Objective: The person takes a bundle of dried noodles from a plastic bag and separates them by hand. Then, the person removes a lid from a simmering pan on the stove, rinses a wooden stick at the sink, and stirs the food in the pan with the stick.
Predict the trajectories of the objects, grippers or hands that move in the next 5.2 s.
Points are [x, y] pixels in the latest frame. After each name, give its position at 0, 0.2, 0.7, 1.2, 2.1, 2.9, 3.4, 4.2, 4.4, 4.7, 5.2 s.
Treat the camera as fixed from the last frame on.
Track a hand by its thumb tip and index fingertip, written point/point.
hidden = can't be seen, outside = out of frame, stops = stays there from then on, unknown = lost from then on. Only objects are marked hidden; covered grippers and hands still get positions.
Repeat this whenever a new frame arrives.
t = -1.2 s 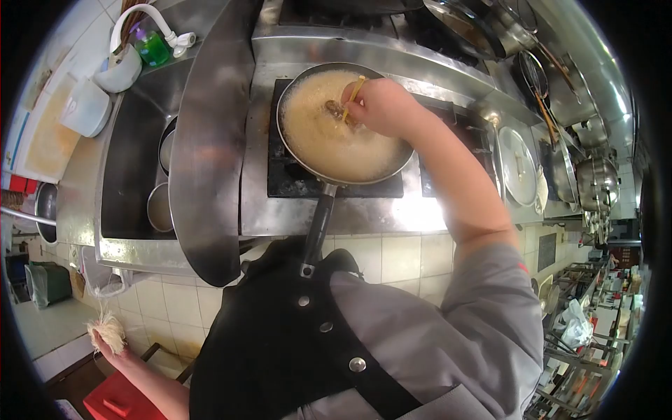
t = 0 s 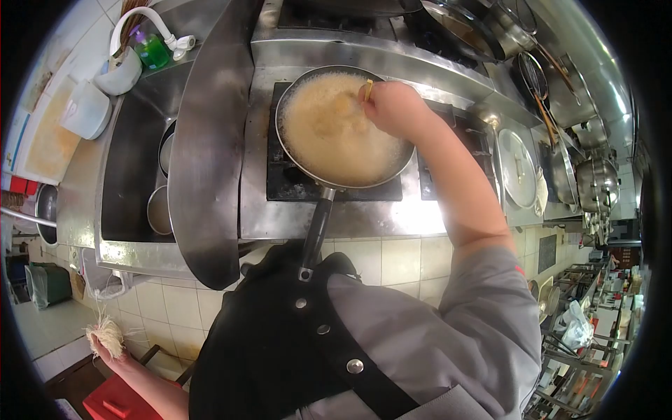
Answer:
yellow wooden stick: [366, 94] [366, 94] [376, 88] [373, 84] [352, 105] [368, 99] [386, 85] [370, 92] [361, 100] [381, 86] [392, 72]
right hand: [369, 105]/[370, 103] [363, 100]/[373, 105] [372, 98]/[373, 100] [367, 95]/[365, 95] [355, 112]/[354, 111] [363, 109]/[366, 111] [379, 88]/[383, 94] [364, 93]/[374, 100] [356, 105]/[366, 110] [376, 89]/[379, 93] [386, 81]/[383, 79]

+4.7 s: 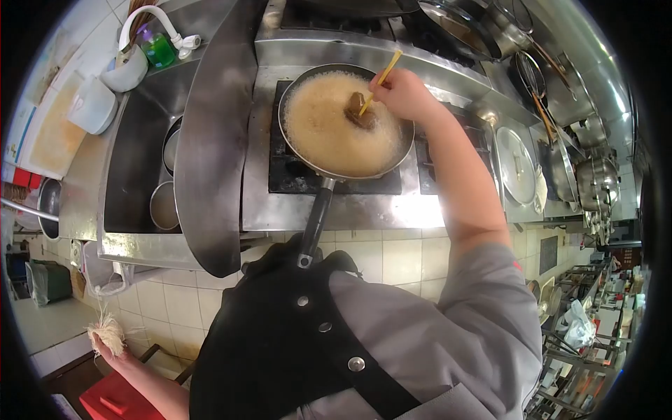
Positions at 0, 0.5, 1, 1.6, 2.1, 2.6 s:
bundle of dried noodles: [108, 336] [108, 332] [100, 330] [73, 311] [73, 321] hidden
yellow wooden stick: [380, 82] [389, 68] [375, 53] [41, 90] [64, 76] hidden
left hand: [93, 330]/[96, 322] [93, 327]/[96, 317] [86, 326]/[90, 316] [60, 307]/[65, 298] [62, 318]/[65, 310] unknown
right hand: [375, 85]/[377, 89] [384, 76]/[381, 75] [363, 58]/[367, 59] [37, 96]/[44, 89] [50, 75]/[60, 69] unknown

